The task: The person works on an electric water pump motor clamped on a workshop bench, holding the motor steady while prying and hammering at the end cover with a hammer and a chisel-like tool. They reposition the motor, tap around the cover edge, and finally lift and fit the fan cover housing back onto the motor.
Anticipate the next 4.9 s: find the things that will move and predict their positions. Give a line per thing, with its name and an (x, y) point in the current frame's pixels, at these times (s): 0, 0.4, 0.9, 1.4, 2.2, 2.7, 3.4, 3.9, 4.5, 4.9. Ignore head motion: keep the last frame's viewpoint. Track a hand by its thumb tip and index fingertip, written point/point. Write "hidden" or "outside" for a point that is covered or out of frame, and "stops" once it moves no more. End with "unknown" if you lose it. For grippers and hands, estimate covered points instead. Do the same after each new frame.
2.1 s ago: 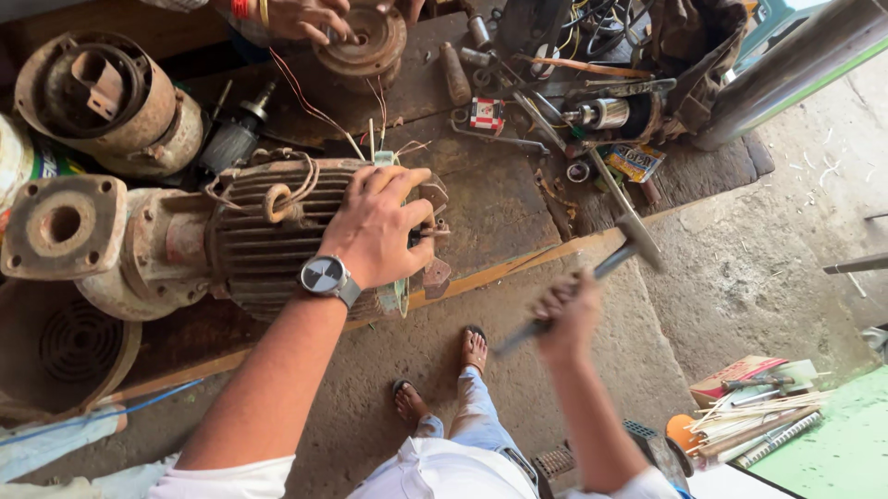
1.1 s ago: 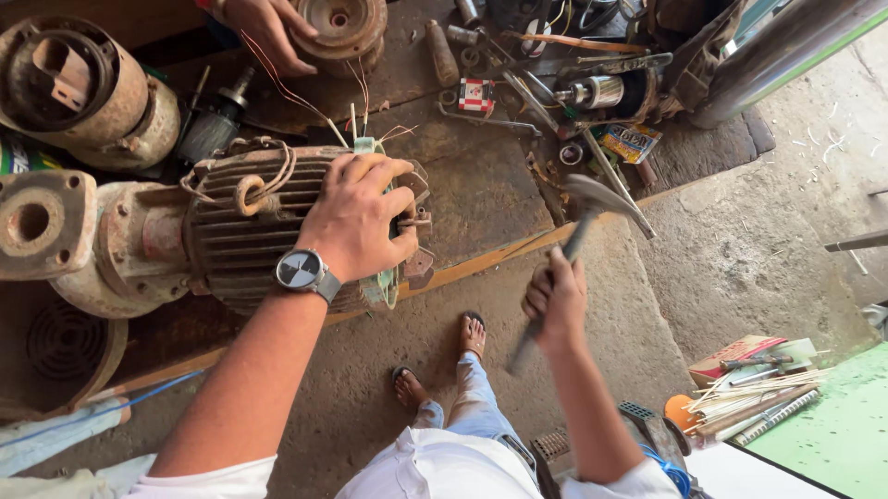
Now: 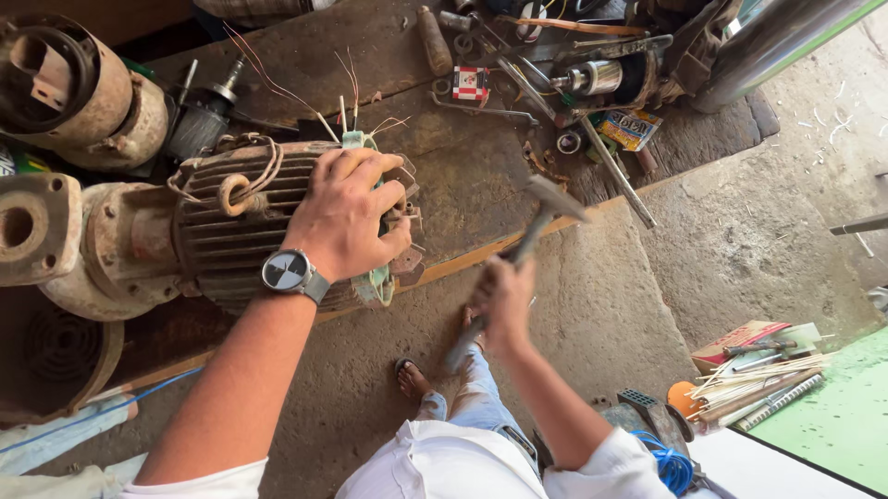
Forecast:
metal-handled hammer: (520, 252) (528, 245) (513, 245) (479, 257) (475, 254) (468, 248) (504, 193) (515, 204) stops
rusty motor cooling fan: (409, 225) (409, 225) (409, 225) (409, 225) (409, 225) (409, 225) (409, 225) (409, 225) (401, 243) (395, 247)
left hand: (402, 223)/(389, 208) (404, 195)/(411, 161) (403, 197)/(410, 164) (402, 199)/(407, 169) (399, 202)/(408, 172) (398, 202)/(405, 170) (402, 193)/(411, 158) (385, 163)/(389, 133) (403, 166)/(402, 141) (411, 171)/(410, 141)
right hand: (484, 266)/(490, 262) (499, 262)/(506, 252) (475, 275)/(481, 264) (459, 284)/(464, 268) (457, 282)/(459, 266) (462, 270)/(459, 254) (508, 201)/(499, 172) (452, 222)/(442, 182) (437, 233)/(426, 218) (440, 233)/(429, 216)

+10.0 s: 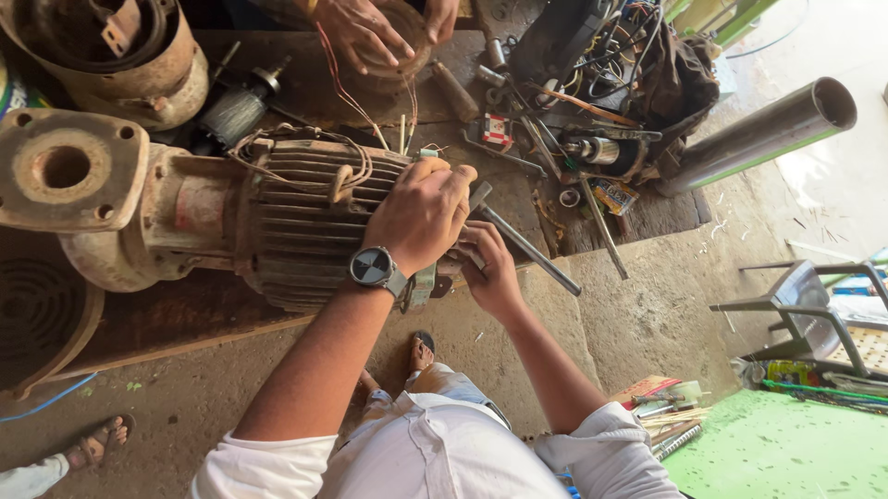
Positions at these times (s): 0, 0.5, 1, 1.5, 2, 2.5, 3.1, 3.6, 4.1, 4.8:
rusty motor cooling fan: (447, 263) (450, 263) (457, 265) (457, 268) (454, 268) (458, 266) (454, 248) (454, 248) (448, 240) (448, 239)
left hand: (464, 194)/(469, 168) (461, 197)/(468, 171) (483, 188)/(486, 174) (489, 184)/(492, 165) (485, 183)/(488, 164) (483, 182)/(484, 167) (464, 197)/(465, 178) (450, 208)/(451, 192) (440, 206)/(444, 192) (437, 206)/(443, 191)
right hand: (459, 253)/(449, 231) (455, 245)/(451, 233) (476, 248)/(465, 228) (483, 245)/(472, 227) (468, 241)/(467, 228) (473, 255)/(469, 225) (500, 283)/(498, 271) (470, 311)/(466, 300) (443, 221)/(433, 168) (478, 272)/(466, 260)

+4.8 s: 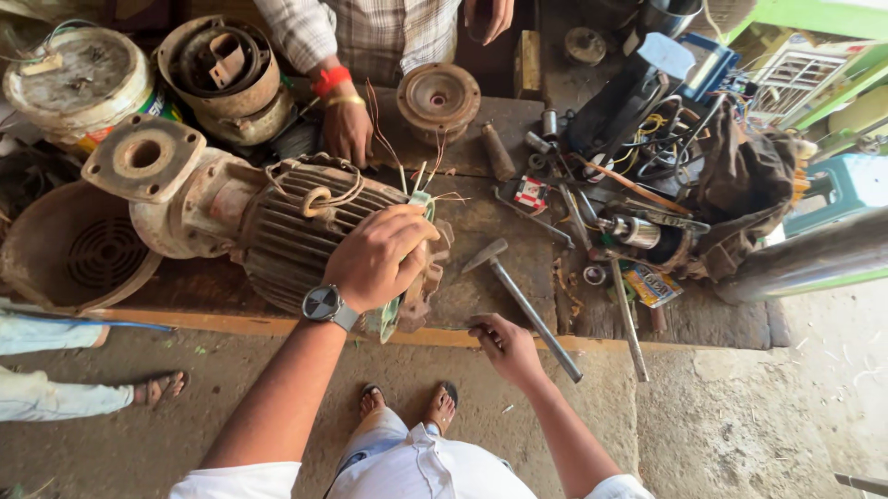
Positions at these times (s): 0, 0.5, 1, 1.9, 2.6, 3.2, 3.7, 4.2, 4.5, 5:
left hand: (420, 244)/(429, 232) (332, 359)/(337, 334) (235, 472)/(227, 448) (243, 421)/(239, 395) (200, 383)/(197, 362) (114, 358)/(107, 341) (106, 352)/(96, 333) (136, 312)/(130, 295) (134, 317)/(122, 300) (2, 317)/outside
right hand: (473, 325)/(466, 311) (444, 309)/(444, 255) (434, 300)/(446, 267) (454, 333)/(453, 315) (446, 331)/(452, 307) (444, 309)/(457, 272) (449, 333)/(459, 299) (445, 332)/(461, 296) (450, 330)/(464, 289) (449, 328)/(464, 281)

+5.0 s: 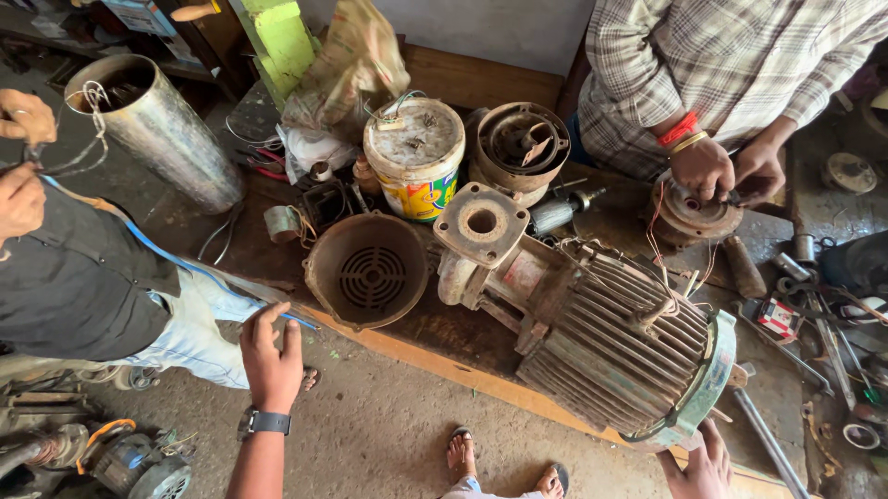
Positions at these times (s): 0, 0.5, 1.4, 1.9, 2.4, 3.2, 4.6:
left hand: (297, 315)/(288, 295) (283, 306)/(269, 283) (72, 258)/(15, 239) unknown
right hand: (645, 436)/(676, 392) (643, 435)/(682, 383) (644, 435)/(681, 383) (641, 429)/(679, 377) (645, 433)/(673, 390) (659, 435)/(714, 370) (711, 430)/(722, 402)

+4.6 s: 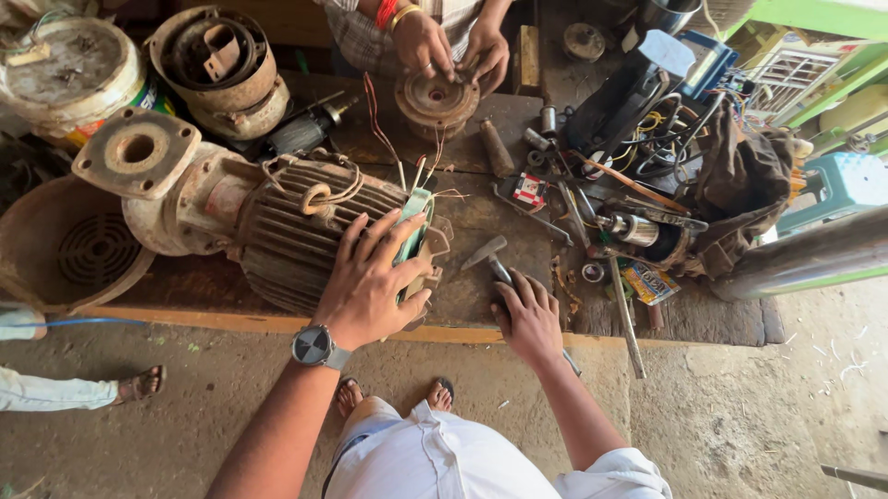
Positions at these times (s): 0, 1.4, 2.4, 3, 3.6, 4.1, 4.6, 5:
small flat blue case: hidden hidden hidden outside outside (250, 241) (407, 218) (391, 241)
left hand: (424, 295)/(423, 270) (433, 289)/(428, 277) (455, 298)/(453, 271) (152, 316)/(145, 307) outside (411, 315)/(408, 265) (444, 261)/(442, 218) (434, 270)/(439, 254)
right hand: (491, 302)/(497, 275) (487, 293)/(490, 271) (497, 293)/(498, 270) (505, 291)/(507, 265) (511, 289)/(520, 264) (461, 301)/(461, 232) (476, 258)/(489, 223) (461, 272)/(465, 243)

